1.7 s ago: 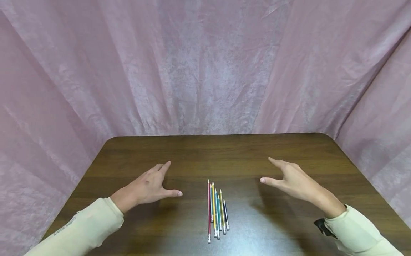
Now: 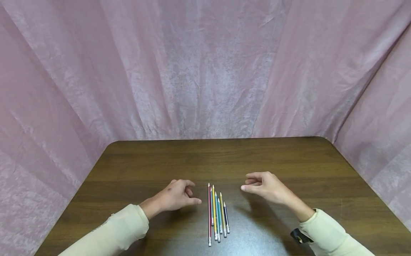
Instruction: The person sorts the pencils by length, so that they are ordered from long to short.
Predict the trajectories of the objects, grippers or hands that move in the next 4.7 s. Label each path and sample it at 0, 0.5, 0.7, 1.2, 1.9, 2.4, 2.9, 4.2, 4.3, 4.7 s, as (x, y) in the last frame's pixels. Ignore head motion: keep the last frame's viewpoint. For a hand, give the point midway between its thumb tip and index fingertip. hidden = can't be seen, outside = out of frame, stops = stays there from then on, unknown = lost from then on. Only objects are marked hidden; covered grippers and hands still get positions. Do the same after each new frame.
red pencil: (209, 215) (209, 215) (209, 215) (209, 215) (209, 215) (209, 215) (208, 214) (193, 214) stops
left hand: (196, 193) (201, 198) (203, 201) (206, 206) (207, 206) (205, 206) (205, 206) (193, 211) stops
right hand: (241, 181) (237, 187) (236, 188) (232, 193) (224, 198) (219, 201) (216, 204) (211, 209) stops

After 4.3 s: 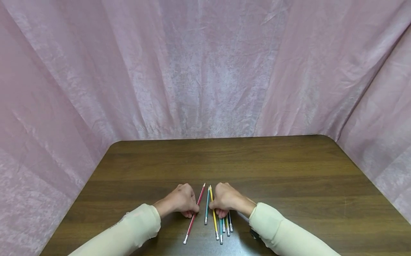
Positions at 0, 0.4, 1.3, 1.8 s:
red pencil: (195, 213) (194, 212) (193, 193) (192, 181)
long yellow pencil: (214, 212) (213, 211) (222, 191) (219, 181)
left hand: (194, 210) (193, 208) (191, 190) (191, 179)
right hand: (213, 208) (212, 207) (219, 188) (218, 179)

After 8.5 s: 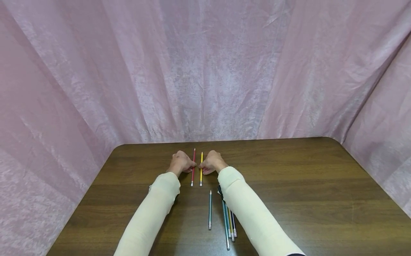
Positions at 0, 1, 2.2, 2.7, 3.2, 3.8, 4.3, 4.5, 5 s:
left hand: (193, 165) (193, 165) (192, 163) (198, 166) (203, 176) (213, 195) (219, 208) (220, 210) (223, 212)
right hand: (199, 167) (200, 167) (208, 164) (215, 164) (221, 173) (228, 190) (228, 196) stops

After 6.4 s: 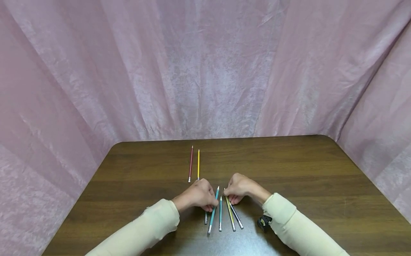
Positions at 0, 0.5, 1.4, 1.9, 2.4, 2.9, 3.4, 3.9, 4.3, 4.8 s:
long teal pencil: (214, 210) (212, 203) (206, 187) (207, 176) (207, 169) (207, 166) (207, 165) (209, 164) (208, 167) (209, 168)
short yellow pencil: (229, 209) (231, 207) (231, 194) (229, 184) (228, 178) (226, 169) (224, 166) (221, 166) stops
left hand: (213, 204) (211, 197) (205, 182) (205, 171) (205, 165) stops
right hand: (225, 195) (224, 193) (226, 183) (223, 174) (222, 169) (222, 161) (221, 158) (217, 158) stops

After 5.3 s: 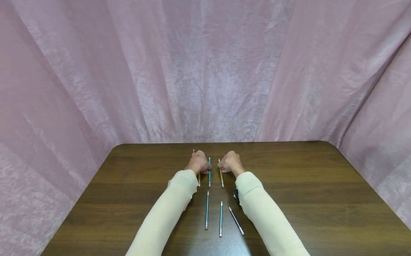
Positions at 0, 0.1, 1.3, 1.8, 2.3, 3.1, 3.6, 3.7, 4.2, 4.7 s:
left hand: (207, 167) (207, 167) (208, 167) (208, 167) (207, 167) (202, 187) (203, 198) (203, 201) (206, 205) (207, 206)
right hand: (219, 165) (218, 165) (216, 165) (217, 165) (221, 165) (223, 178) (222, 189) (222, 192) (220, 206) (220, 212)

